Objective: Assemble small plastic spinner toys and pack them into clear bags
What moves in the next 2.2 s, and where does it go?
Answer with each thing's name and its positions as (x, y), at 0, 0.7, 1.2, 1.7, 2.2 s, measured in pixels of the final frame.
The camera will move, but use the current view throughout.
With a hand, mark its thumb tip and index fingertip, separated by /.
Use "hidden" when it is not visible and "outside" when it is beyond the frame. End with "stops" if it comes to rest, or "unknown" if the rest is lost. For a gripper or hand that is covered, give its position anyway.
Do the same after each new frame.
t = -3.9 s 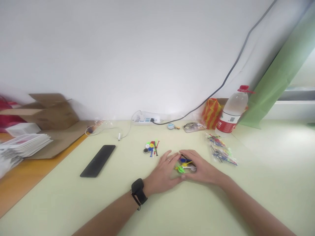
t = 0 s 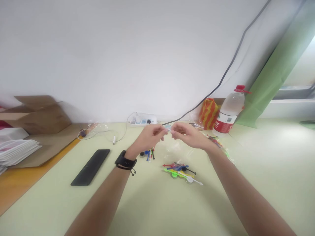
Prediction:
clear plastic bag: (174, 144) (170, 135) (166, 131) (166, 130) (170, 133)
left hand: (169, 131)/(166, 136) (156, 119)/(155, 126) (154, 118)/(159, 122) (157, 119)/(161, 122) (170, 130)/(173, 132)
right hand: (171, 134)/(172, 135) (181, 127)/(181, 128) (176, 124)/(175, 125) (186, 117)/(180, 122) (189, 128)/(172, 130)

